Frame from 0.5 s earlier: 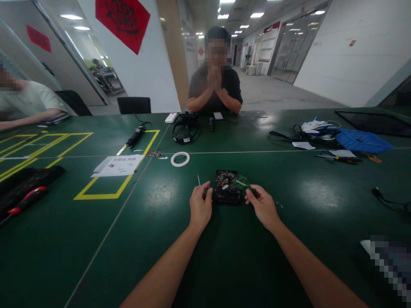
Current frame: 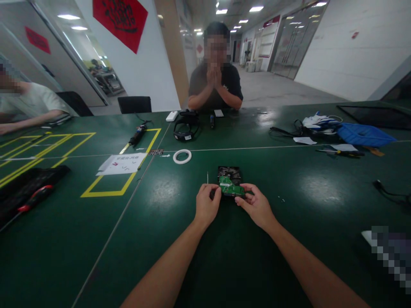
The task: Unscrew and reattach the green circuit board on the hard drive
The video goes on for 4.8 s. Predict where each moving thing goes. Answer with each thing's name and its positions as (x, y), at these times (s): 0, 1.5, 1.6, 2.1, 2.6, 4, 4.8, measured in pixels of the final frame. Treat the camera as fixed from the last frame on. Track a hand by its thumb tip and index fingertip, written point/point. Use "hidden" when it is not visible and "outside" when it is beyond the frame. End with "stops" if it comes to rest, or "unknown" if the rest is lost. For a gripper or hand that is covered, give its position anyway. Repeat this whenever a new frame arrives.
black hard drive: (229, 181) (232, 182) (232, 183) (230, 181) (232, 184) (242, 187) (247, 190)
green circuit board: (231, 189) (232, 189) (232, 190) (231, 190) (232, 191) (232, 191) (254, 193)
small black-handled screwdriver: (208, 186) (215, 187) (215, 188) (215, 188) hidden (299, 197) (292, 198)
left hand: (219, 189)/(220, 188) (228, 197)/(226, 186) stops
right hand: (238, 197)/(240, 186) (242, 198)/(239, 193) (242, 198)/(239, 193) (241, 199)/(239, 191) (240, 207)/(239, 193) (291, 195)/(288, 192) (287, 198)/(285, 199)

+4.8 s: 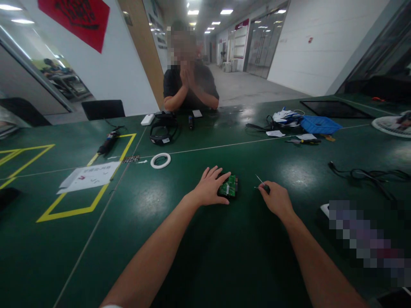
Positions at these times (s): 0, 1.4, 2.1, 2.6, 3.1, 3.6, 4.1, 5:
black hard drive: (223, 185) (214, 188) stops
green circuit board: (229, 187) (220, 191) stops
small black-handled screwdriver: (265, 187) (263, 176) (264, 177) (257, 179) (258, 179) (268, 177) stops
left hand: (229, 203)/(231, 174) (219, 206)/(221, 179) stops
right hand: (261, 187)/(260, 188) (258, 176)/(257, 175) (260, 176)/(260, 177) (257, 179)/(256, 178) (256, 178)/(254, 178) (265, 177)/(265, 177) (262, 176)/(261, 176) (264, 178)/(265, 178)

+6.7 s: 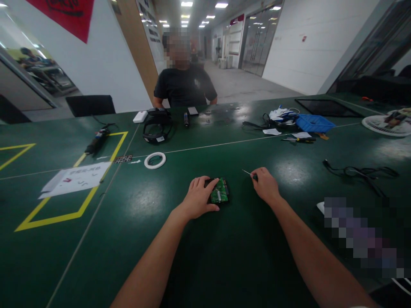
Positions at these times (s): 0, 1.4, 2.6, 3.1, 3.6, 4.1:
small black-handled screwdriver: (254, 176) (267, 176) (264, 176) (260, 175) (262, 176) (230, 179)
left hand: (218, 207)/(219, 178) (218, 207)/(219, 179) (218, 207)/(219, 179) (218, 208)/(219, 179) (214, 209)/(220, 183) (211, 208)/(219, 187)
right hand: (254, 176)/(253, 174) (265, 176)/(265, 176) (262, 177)/(261, 175) (259, 176)/(257, 174) (259, 177)/(258, 176) (229, 178)/(228, 179)

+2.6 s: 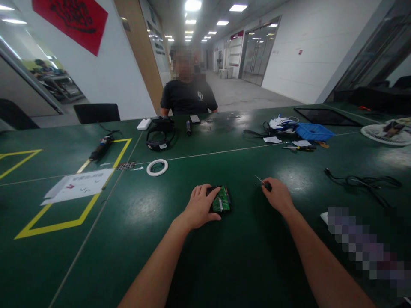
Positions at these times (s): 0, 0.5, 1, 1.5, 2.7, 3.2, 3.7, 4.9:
black hard drive: (216, 198) (216, 199) (216, 199) (213, 199) (220, 216) (216, 233) stops
green circuit board: (222, 200) (222, 201) (222, 200) (221, 200) (227, 222) (233, 241) hidden (233, 230)
small black-handled screwdriver: (266, 185) (262, 183) (264, 185) (232, 187) (231, 206) (236, 220) (234, 216) (236, 215)
left hand: (220, 217)/(221, 187) (220, 217)/(221, 187) (216, 218)/(222, 192) (213, 218)/(222, 196) (221, 237)/(229, 211) (230, 250)/(234, 229) (241, 255)/(240, 238) (230, 250)/(237, 238)
right hand: (264, 186)/(263, 184) (261, 185)/(259, 183) (261, 186)/(260, 185) (231, 187)/(230, 188) (228, 206)/(227, 206) (232, 219)/(232, 219) (231, 217)/(232, 217) (232, 215)/(232, 216)

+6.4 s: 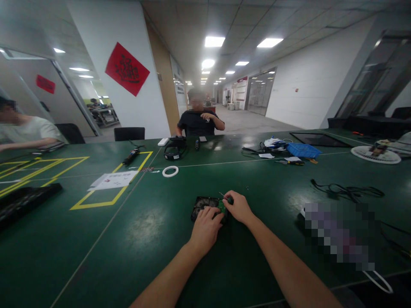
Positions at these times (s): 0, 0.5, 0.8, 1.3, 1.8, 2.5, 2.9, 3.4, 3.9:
black hard drive: (209, 208) (210, 209) (210, 210) (207, 203) (209, 199) stops
small black-handled screwdriver: (228, 199) (232, 192) (237, 190) (239, 187) (234, 186) (229, 186) stops
left hand: (219, 223)/(225, 215) (220, 224)/(221, 214) (223, 225)/(221, 215) (219, 220)/(215, 209) (213, 216)/(216, 205) (213, 213)/(215, 204) (213, 213)/(215, 204) (214, 216)/(216, 203) (212, 216)/(214, 204)
right hand: (225, 200)/(225, 198) (232, 195)/(234, 187) (233, 190)/(238, 184) (234, 187)/(241, 175) (232, 189)/(237, 175) (227, 190)/(233, 176) (226, 189)/(229, 176) (227, 185)/(230, 174) (227, 186)/(231, 175)

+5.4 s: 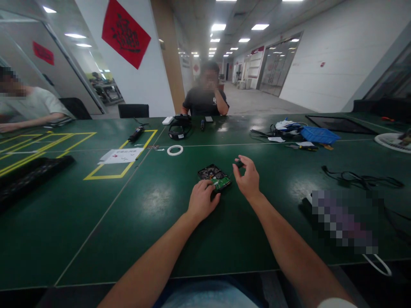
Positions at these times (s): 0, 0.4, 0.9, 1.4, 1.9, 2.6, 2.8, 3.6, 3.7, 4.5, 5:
small black-handled screwdriver: (238, 165) (236, 166) (235, 165) (239, 163) (240, 163) (240, 163) (241, 166) (236, 165) (236, 164) (267, 167) (255, 171)
left hand: (218, 193)/(218, 188) (216, 192)/(218, 188) (214, 191)/(217, 187) (213, 191)/(217, 189) (214, 191)/(217, 190) (214, 191)/(217, 190) (214, 191)/(217, 190) (214, 191)/(217, 190) (214, 191)/(217, 190) (206, 177)/(202, 167) (207, 182)/(202, 174)
right hand: (236, 166)/(239, 157) (234, 166)/(238, 157) (235, 166)/(239, 156) (237, 164)/(243, 155) (238, 164)/(246, 155) (238, 165)/(241, 157) (238, 165)/(242, 157) (233, 165)/(238, 157) (233, 165)/(239, 157) (265, 165)/(264, 164) (253, 171)/(254, 171)

